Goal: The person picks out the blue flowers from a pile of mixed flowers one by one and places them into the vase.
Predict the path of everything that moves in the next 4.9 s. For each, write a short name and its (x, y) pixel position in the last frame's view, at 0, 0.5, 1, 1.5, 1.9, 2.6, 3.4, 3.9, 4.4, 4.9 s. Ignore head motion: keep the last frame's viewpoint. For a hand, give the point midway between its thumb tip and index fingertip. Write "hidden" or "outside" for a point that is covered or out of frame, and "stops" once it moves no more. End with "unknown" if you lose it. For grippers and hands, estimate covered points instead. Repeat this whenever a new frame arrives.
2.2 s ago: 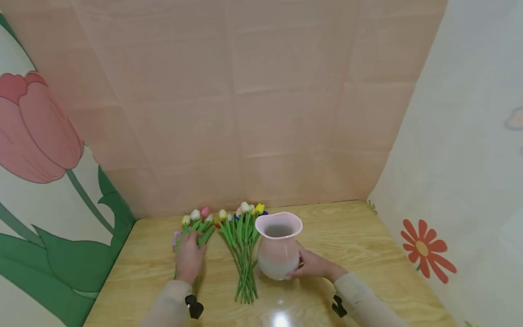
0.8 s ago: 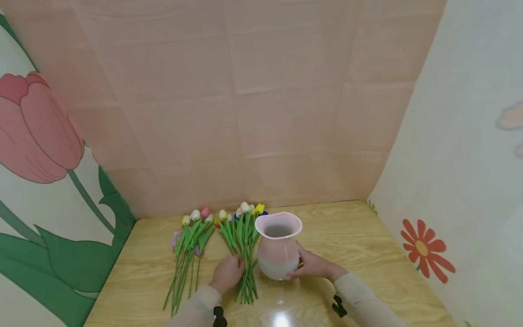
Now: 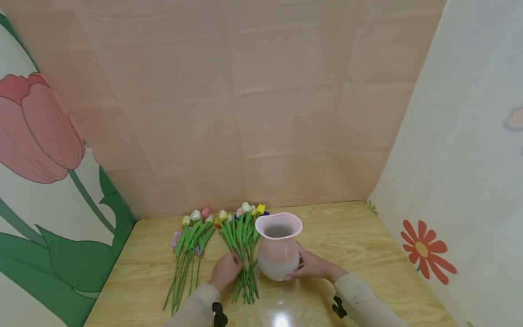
white tulip: (240, 241) (233, 236) (224, 225) (201, 214) (196, 220) (189, 238) stops
left hand: (253, 265) (244, 246) (235, 242) (211, 232) (205, 234) (203, 250) (217, 241) (245, 244) (258, 262) (261, 266)

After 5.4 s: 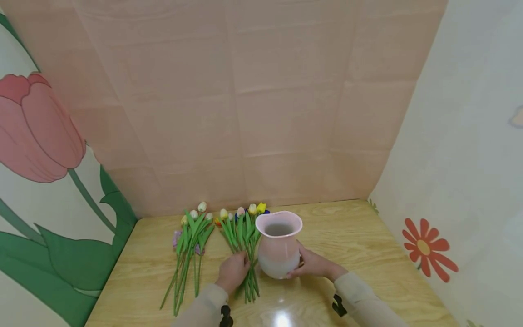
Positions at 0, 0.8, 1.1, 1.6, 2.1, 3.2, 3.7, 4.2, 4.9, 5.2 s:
pale pink tulip: (244, 243) (237, 242) (233, 242) (231, 241) (224, 222) (182, 239) (182, 242) (180, 247) stops
left hand: (261, 264) (253, 252) (249, 252) (247, 250) (236, 236) (195, 240) (195, 249) (195, 251) (199, 249) (214, 243)

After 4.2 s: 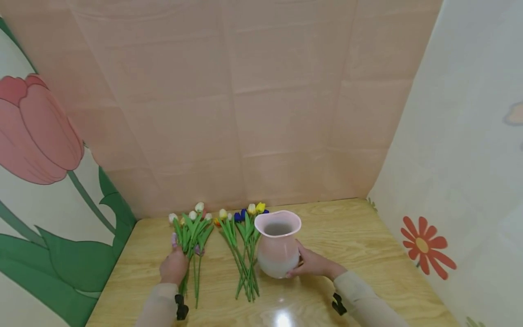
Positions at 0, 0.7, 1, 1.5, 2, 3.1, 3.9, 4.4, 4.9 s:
left hand: (194, 252) (198, 250) (213, 243) (242, 245) (257, 259) (259, 259) (254, 255) (249, 255) (247, 254)

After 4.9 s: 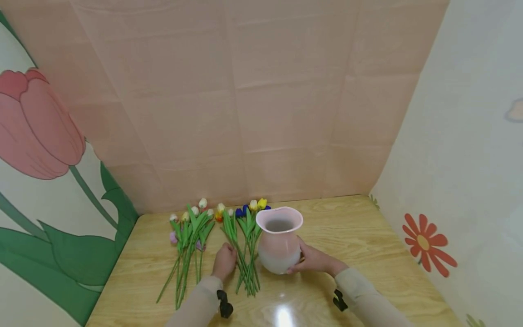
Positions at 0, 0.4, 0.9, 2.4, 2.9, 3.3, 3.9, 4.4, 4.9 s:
pale yellow tulip: (230, 240) (223, 224) (204, 213) (189, 235) stops
left hand: (249, 250) (242, 236) (223, 224) (203, 240) (229, 237) (260, 252) (268, 257) (267, 255) (261, 242)

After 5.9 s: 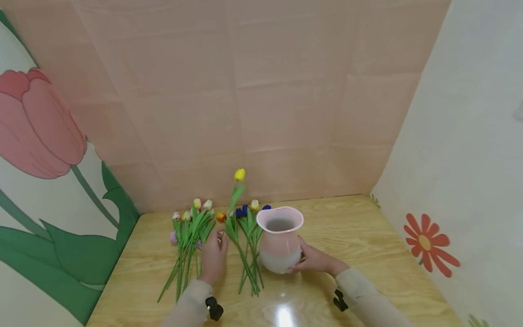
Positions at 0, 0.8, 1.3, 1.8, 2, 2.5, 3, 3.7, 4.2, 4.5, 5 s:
bright yellow tulip: (230, 212) (186, 223) (186, 235) stops
orange tulip: (237, 244) (237, 244) (237, 244) (237, 244) (237, 244) (237, 244) (237, 244) (238, 244) (235, 244) (234, 239) (230, 223)
left hand: (239, 231) (200, 235) (202, 244) (203, 246) (206, 242) (234, 237) (255, 249) (258, 259) (256, 257) (248, 245) (242, 231)

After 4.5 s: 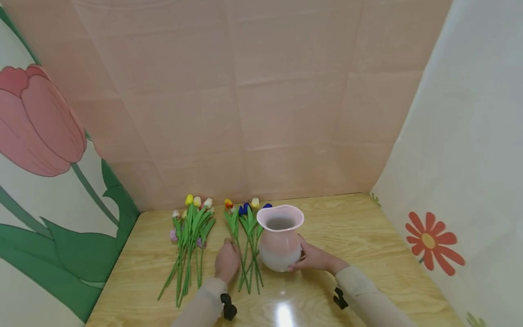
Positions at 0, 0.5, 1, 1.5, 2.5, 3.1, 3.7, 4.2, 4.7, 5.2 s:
orange tulip: (234, 237) (231, 221) (205, 203) (185, 214) (188, 230) stops
left hand: (248, 243) (242, 229) (219, 219) (199, 224) (201, 244) (211, 235) (246, 238) (258, 256) (258, 256) (257, 252)

